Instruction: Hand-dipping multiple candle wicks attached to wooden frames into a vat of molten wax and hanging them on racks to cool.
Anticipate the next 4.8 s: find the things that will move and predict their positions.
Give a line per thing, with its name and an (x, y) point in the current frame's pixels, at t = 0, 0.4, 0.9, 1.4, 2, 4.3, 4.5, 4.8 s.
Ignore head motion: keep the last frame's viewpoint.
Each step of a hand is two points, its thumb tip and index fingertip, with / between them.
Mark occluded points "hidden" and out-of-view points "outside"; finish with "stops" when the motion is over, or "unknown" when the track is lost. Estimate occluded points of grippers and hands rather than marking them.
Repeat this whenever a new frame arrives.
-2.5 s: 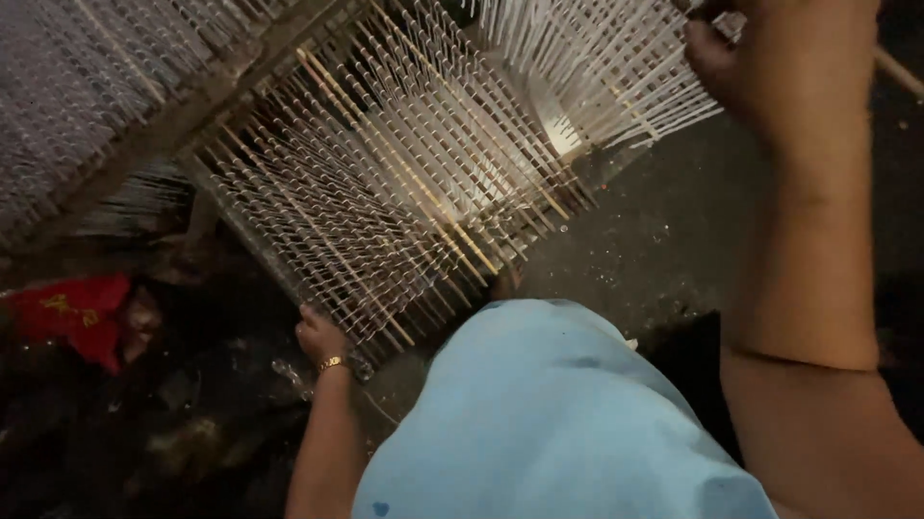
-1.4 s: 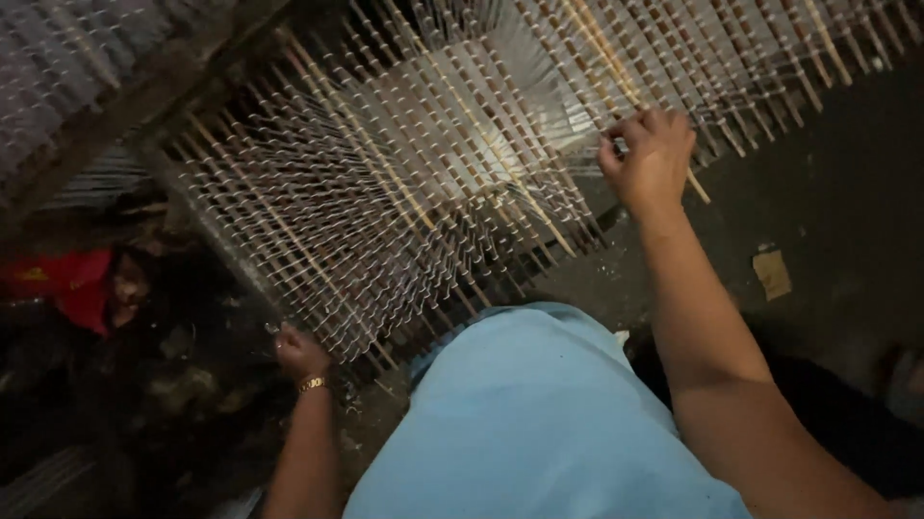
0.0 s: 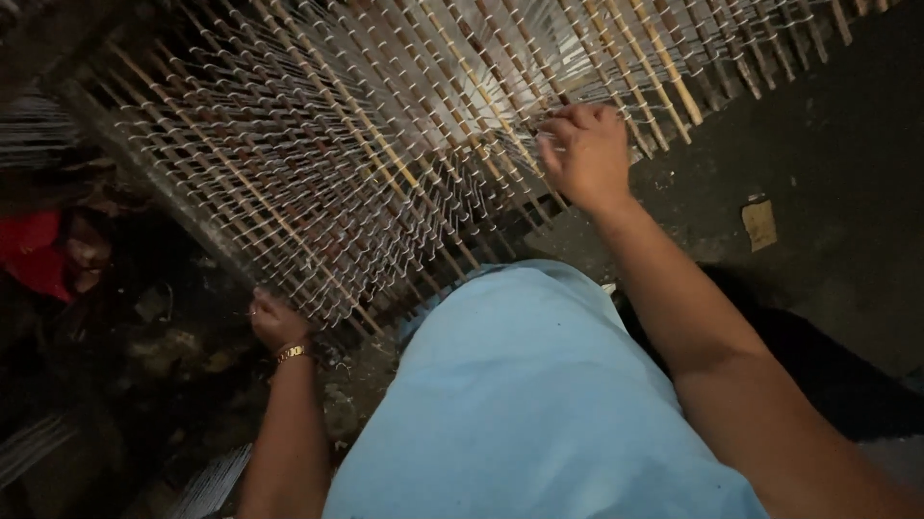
three wooden rods with hanging wicks: (513, 65) (512, 67) (593, 70) (729, 372) outside hidden outside outside
wax-coated wooden stick: (274, 310) (278, 305) (277, 297) (423, 440) outside (854, 496) (795, 478) outside
left hand: (261, 289)/(279, 299) (263, 288)/(274, 292) (278, 284)/(271, 284) (304, 424)/(344, 367) outside outside (786, 490)/(804, 483) outside
right hand: (540, 144)/(542, 133) (536, 130)/(543, 122) (610, 142)/(626, 137) outside/(861, 518) outside unknown

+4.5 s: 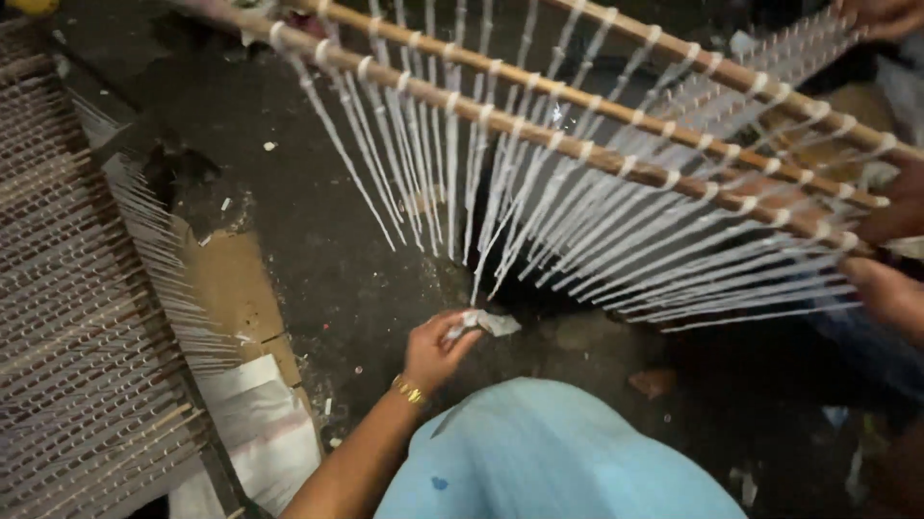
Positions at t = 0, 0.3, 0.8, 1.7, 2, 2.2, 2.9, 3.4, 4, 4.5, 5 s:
three wooden rods with hanging wicks: (592, 115) (538, 212) (538, 276) (568, 291) (565, 293) (545, 286) (537, 269) (634, 189) (690, 128) (700, 123) (634, 155)
wax-coated wooden stick: (465, 326) (389, 339) (529, 263) (602, 276) (607, 287) (638, 316) (590, 298) (381, 265) (484, 260) (544, 252) (549, 268)
left hand: (478, 333)/(473, 315) (436, 327)/(448, 306) (479, 293)/(500, 253) (542, 294)/(577, 247) (550, 303)/(587, 259) (572, 321)/(619, 279) (523, 312)/(568, 271) (411, 286)/(421, 258) (494, 286)/(483, 268) (546, 269)/(541, 258) (548, 285)/(550, 269)
right hand: (856, 270)/(842, 243) (706, 320)/(713, 299) (650, 347)/(659, 334) (649, 350)/(660, 344) (643, 354)/(658, 349) (638, 350)/(651, 345) (630, 346)/(643, 335) (732, 246)/(743, 243) (757, 152)/(761, 145) (727, 163)/(731, 155) (672, 207)/(679, 203)

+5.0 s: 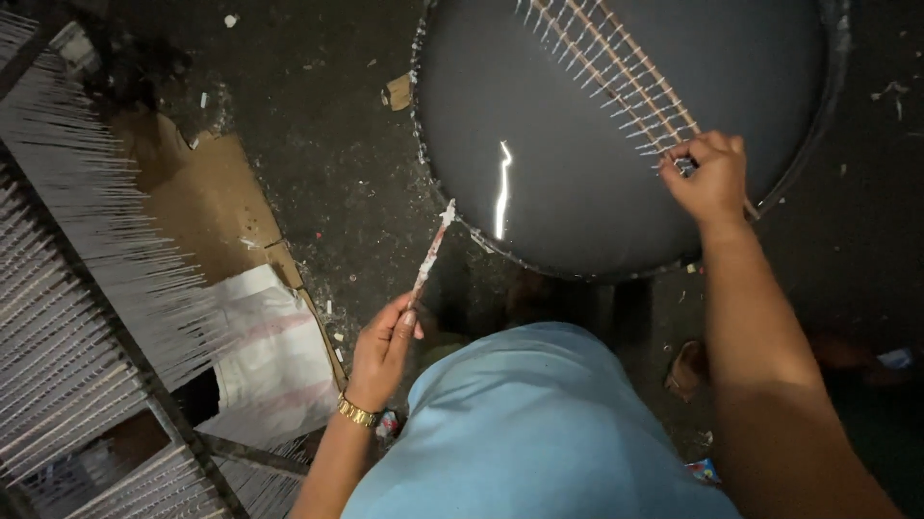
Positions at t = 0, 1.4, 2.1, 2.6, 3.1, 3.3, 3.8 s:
three wooden rods with hanging wicks: (621, 75) (752, 20) (702, 62) (593, 92) (584, 92) (631, 72) (717, 8)
wax-coated wooden stick: (416, 291) (418, 230) (422, 285) (401, 277) (368, 312) (416, 275) (394, 275)
left hand: (406, 317)/(419, 291) (420, 217)/(436, 191) (438, 248)/(453, 236) (417, 257)/(427, 244) (389, 287)/(397, 273) (434, 268)/(446, 262) (510, 221)/(516, 211)
right hand: (663, 162)/(674, 157) (916, 85)/outside (750, 140)/(776, 127) (639, 181)/(651, 173) (633, 176)/(642, 167) (713, 167)/(721, 150) (866, 152)/(887, 133)

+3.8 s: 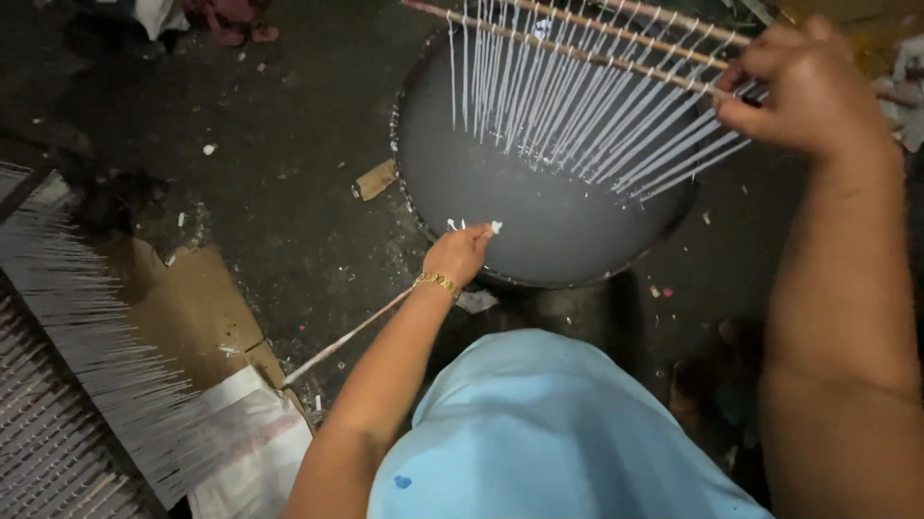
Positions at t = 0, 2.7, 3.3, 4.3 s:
three wooden rods with hanging wicks: (599, 40) hidden outside outside
wax-coated wooden stick: (393, 304) outside outside outside
left hand: (488, 235)/(491, 230) outside outside outside

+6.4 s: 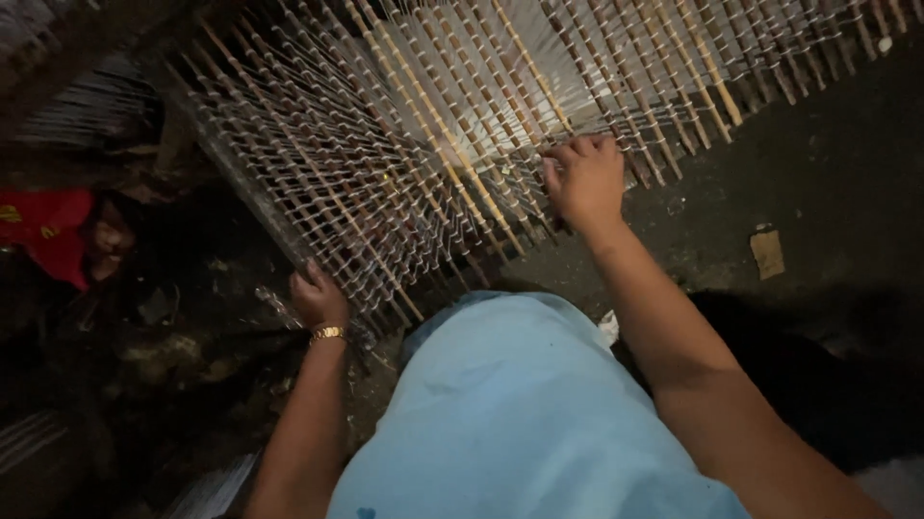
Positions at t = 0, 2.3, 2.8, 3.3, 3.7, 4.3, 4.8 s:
three wooden rods with hanging wicks: (517, 79) hidden hidden hidden outside outside outside
wax-coated wooden stick: (310, 281) outside outside outside outside outside outside
left hand: (309, 264)/(312, 271) outside outside outside outside outside outside

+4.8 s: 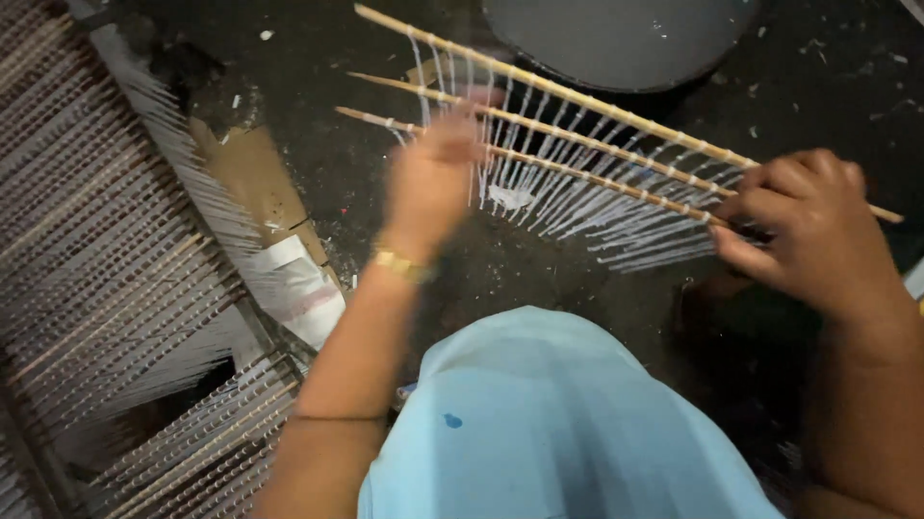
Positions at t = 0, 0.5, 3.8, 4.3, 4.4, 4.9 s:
three wooden rods with hanging wicks: (585, 141) (586, 155) hidden hidden hidden outside
wax-coated wooden stick: (487, 147) (380, 157) (585, 151) (588, 166) (586, 177) (556, 217)
left hand: (467, 156)/(486, 123) (373, 93)/(392, 84) (599, 162)/(586, 154) (565, 167)/(571, 179) (593, 188)/(576, 183) (572, 228)/(578, 219)
right hand: (718, 235)/(728, 220) (749, 248)/(760, 242) unknown

